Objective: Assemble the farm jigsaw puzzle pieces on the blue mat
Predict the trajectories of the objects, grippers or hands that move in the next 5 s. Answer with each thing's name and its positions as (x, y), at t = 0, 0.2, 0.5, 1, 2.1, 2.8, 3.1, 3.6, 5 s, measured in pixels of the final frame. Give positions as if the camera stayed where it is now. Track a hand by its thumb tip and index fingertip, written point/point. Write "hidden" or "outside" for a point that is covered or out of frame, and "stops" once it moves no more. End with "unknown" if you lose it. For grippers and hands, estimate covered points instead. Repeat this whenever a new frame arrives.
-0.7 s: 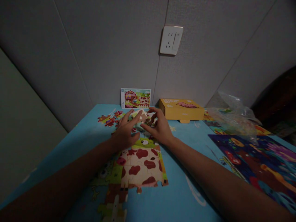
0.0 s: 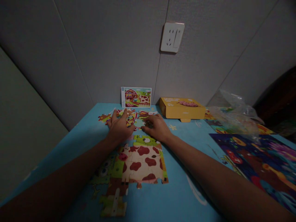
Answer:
left hand: (132, 124)/(126, 110) (132, 123)/(124, 110) (134, 127)/(130, 112) (137, 132)/(138, 111) (139, 132)/(136, 112) (130, 123)/(121, 112) (130, 121)/(126, 106) (136, 132)/(141, 119) (131, 125)/(128, 117)
right hand: (143, 127)/(144, 122) (144, 124)/(146, 119) (151, 114)/(154, 113) (143, 121)/(142, 116) (144, 121)/(142, 121) (146, 122)/(149, 122) (150, 121)/(150, 118) (149, 121)/(149, 119) (150, 121)/(153, 115)

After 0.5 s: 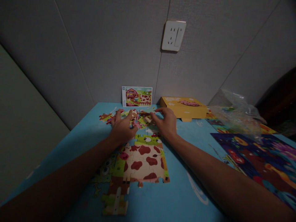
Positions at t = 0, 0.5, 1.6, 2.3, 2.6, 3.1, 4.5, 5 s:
left hand: (135, 126)/(131, 111) (138, 132)/(139, 111) (140, 131)/(137, 112) (131, 122)/(122, 112) (131, 120)/(126, 105) (137, 131)/(142, 119) (132, 125)/(129, 117) (138, 130)/(142, 113)
right hand: (152, 113)/(155, 113) (143, 121)/(143, 116) (145, 120)/(143, 120) (147, 122)/(150, 121) (151, 120)/(151, 118) (150, 120)/(150, 118) (151, 121)/(154, 115) (154, 118)/(154, 112)

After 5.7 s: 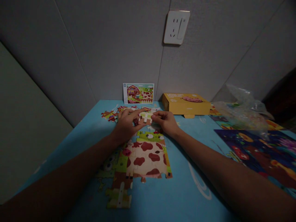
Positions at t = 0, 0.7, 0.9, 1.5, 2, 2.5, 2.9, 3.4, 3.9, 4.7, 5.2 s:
jigsaw piece with two white fence posts: (146, 118) (146, 118) (147, 117) (147, 118) (146, 120) (146, 120) (153, 127) (155, 151) (153, 154) (143, 194) (142, 195)
left hand: (144, 123)/(144, 110) (140, 121)/(144, 108) (140, 119)/(141, 106) (139, 117)/(142, 112) (144, 124)/(146, 114) (144, 123)/(145, 112) (150, 130)/(151, 119) (145, 121)/(152, 123) (146, 123)/(151, 127) (149, 130)/(148, 133) (134, 175)/(131, 181)
right hand: (150, 117)/(152, 120) (148, 121)/(147, 115) (147, 120)/(148, 121) (146, 122)/(149, 121) (150, 115)/(151, 120) (153, 112)/(154, 119) (153, 124)/(161, 130) (158, 148)/(162, 152) (155, 152)/(160, 158) (147, 188)/(146, 194) (145, 191)/(145, 194)

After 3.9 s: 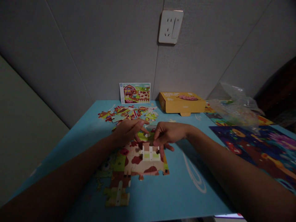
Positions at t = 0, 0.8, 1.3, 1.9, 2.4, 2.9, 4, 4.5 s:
jigsaw piece with two white fence posts: (150, 152) (142, 191) stops
left hand: (143, 122)/(148, 126) (146, 128)/(145, 132) (132, 173)/(129, 179) (132, 180)/(130, 178) (134, 175)/(128, 177) (132, 177)/(129, 178) (139, 128)/(144, 127) (139, 129)/(146, 123)
right hand: (152, 150)/(157, 155) (145, 185)/(144, 191) (143, 189)/(143, 192) (147, 195)/(152, 181) (147, 190)/(158, 175) (147, 189)/(159, 175) (152, 119)/(152, 111) (152, 113)/(149, 110)

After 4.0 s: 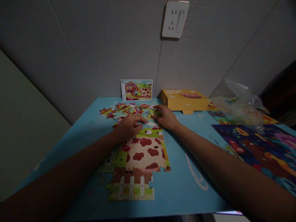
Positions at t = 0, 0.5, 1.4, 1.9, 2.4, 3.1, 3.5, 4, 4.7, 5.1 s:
jigsaw piece with pink pig: (137, 119) (137, 119) (137, 119) (137, 119) (137, 119) (137, 119) (142, 119) (152, 113) stops
left hand: (140, 126)/(146, 124) (140, 126)/(148, 121) (141, 126)/(147, 117) (130, 116)/(137, 111) (131, 117)/(134, 115) (134, 120)/(138, 118) (135, 121)/(140, 118) (137, 127)/(145, 121) (129, 113)/(127, 111) (130, 112)/(126, 103)
right hand: (154, 116)/(154, 108) (154, 111)/(151, 107) (150, 113)/(148, 108) (157, 113)/(156, 109) (145, 122)/(141, 114) (147, 120)/(145, 110) (146, 119)/(147, 107) (157, 111)/(154, 110) (154, 113)/(152, 113) (139, 132)/(134, 129)

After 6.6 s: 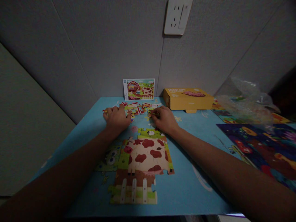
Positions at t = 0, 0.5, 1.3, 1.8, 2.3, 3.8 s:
pale blue jigsaw piece: (129, 113) (137, 111) (144, 115) hidden hidden hidden
left hand: (130, 112)/(123, 108) (141, 116)/(137, 100) (145, 123)/(147, 107) (132, 114)/(124, 107) (130, 115)/(129, 109) (133, 116)/(129, 111)
right hand: (152, 115)/(152, 114) (146, 117)/(142, 106) (145, 117)/(144, 105) (156, 114)/(154, 112) (155, 114)/(153, 112) (151, 115)/(151, 112)

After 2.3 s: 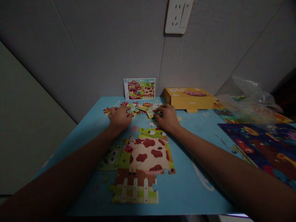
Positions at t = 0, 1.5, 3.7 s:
left hand: (131, 114)/(130, 108) (134, 115)/(130, 110) (114, 108)/(115, 99)
right hand: (156, 114)/(154, 111) (152, 115)/(152, 111) (150, 117)/(148, 112)

